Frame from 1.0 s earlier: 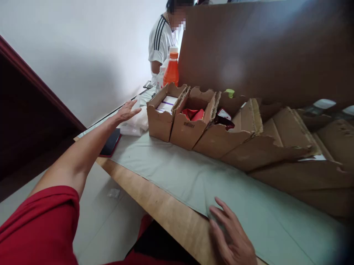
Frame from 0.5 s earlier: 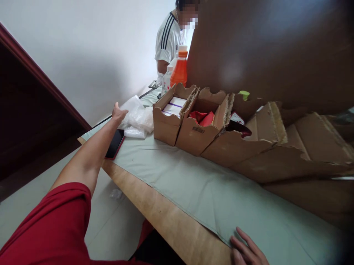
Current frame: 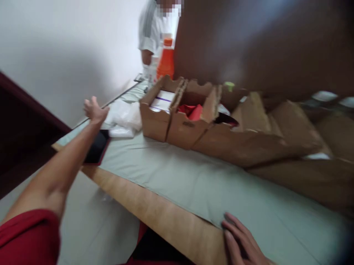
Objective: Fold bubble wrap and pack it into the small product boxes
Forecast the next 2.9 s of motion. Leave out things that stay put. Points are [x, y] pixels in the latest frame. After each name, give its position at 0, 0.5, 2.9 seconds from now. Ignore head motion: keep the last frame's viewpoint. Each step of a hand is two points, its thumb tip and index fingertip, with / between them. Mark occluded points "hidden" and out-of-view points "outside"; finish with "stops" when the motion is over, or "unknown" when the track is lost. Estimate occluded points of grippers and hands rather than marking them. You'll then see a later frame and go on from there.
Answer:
left hand: [110, 104]/[93, 96] [202, 208]/[208, 189] unknown
right hand: [227, 233]/[220, 222] [213, 250]/[207, 235] outside

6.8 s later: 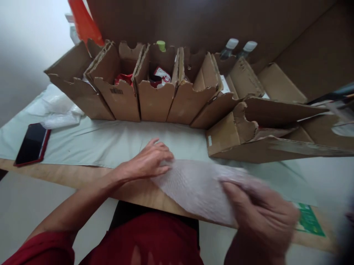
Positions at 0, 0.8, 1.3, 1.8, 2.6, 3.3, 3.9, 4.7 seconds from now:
narrow bubble wrap strip: [202, 190] [245, 234] [192, 168] [181, 168] [182, 170] [184, 178] [181, 190] [180, 185]
left hand: [169, 169]/[173, 167] [201, 181]/[194, 150] [160, 156]/[157, 141] [171, 172]/[175, 156] [153, 160]/[149, 150] [162, 187]/[157, 170] [149, 208]/[147, 177] [164, 193]/[164, 172]

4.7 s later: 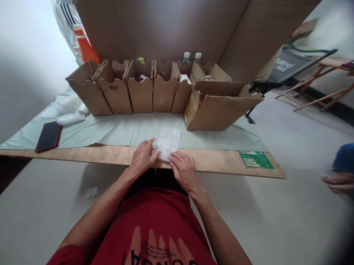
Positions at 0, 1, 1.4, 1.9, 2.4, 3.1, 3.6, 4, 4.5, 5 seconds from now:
cardboard box with snack packets: [218, 107] [218, 107] [218, 107] [218, 107] [218, 107] [218, 107] [224, 109] [225, 107] [225, 101] [191, 122]
narrow bubble wrap strip: [167, 144] [163, 152] [159, 149] [158, 165] [168, 168] [212, 133] [249, 51] [225, 75] [199, 103] [181, 123]
left hand: [156, 152]/[155, 139] [156, 161]/[160, 157] [154, 152]/[154, 145] [158, 166]/[155, 159] [163, 165]/[159, 160] [198, 116]/[204, 97] [207, 115]/[217, 111] [206, 116]/[217, 112] [199, 121]/[191, 101] [175, 136]/[171, 134]
right hand: [172, 162]/[166, 158] [171, 159]/[166, 156] [169, 155]/[165, 151] [166, 167]/[164, 160] [174, 168]/[174, 166] [218, 147]/[215, 147] [270, 81]/[267, 82] [209, 107]/[208, 110] [256, 110]/[263, 103] [210, 135]/[212, 136]

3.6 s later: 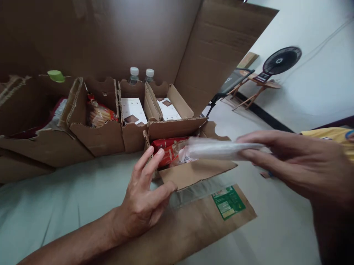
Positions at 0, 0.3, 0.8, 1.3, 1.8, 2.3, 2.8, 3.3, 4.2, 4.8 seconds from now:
cardboard box with snack packets: [185, 156] [185, 156] [185, 152] [140, 200] [149, 222] [154, 182] [214, 167] [210, 138] [199, 115] [203, 111]
cardboard box with white carton: [169, 105] [169, 105] [169, 105] [169, 105] [169, 105] [169, 105] [169, 105] [169, 105] [169, 105] [171, 120]
narrow bubble wrap strip: [221, 149] [173, 189] [132, 223] [108, 243] [108, 243] [108, 243] hidden hidden hidden hidden
left hand: [163, 187]/[175, 187] [161, 187]/[175, 187] [153, 187]/[137, 155] [112, 241]/[110, 222] outside/[91, 224] unknown
right hand: [241, 147]/[234, 141] [166, 155]/[165, 162] [220, 158]/[224, 143] [172, 213]/[175, 204] [170, 234]/[174, 223] [179, 199]/[181, 180] [218, 194]/[213, 183] [203, 164]/[207, 155] [196, 137]/[198, 132] [173, 133]/[170, 133]

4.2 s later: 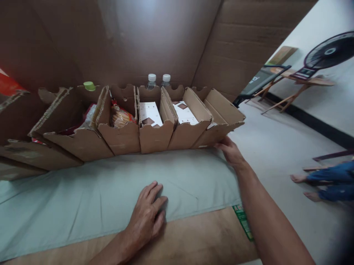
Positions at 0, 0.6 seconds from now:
left hand: [157, 210]/[167, 201] [149, 195]/[156, 190]
right hand: [214, 142]/[217, 137] [189, 137]/[186, 137]

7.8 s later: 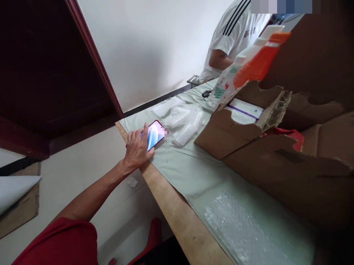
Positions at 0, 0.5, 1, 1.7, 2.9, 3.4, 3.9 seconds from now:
wide bubble wrap sheet: [243, 232] [243, 232] outside outside outside outside outside
left hand: [150, 146]/[147, 121] [149, 147]/[147, 123] [151, 146]/[146, 128] outside outside outside outside

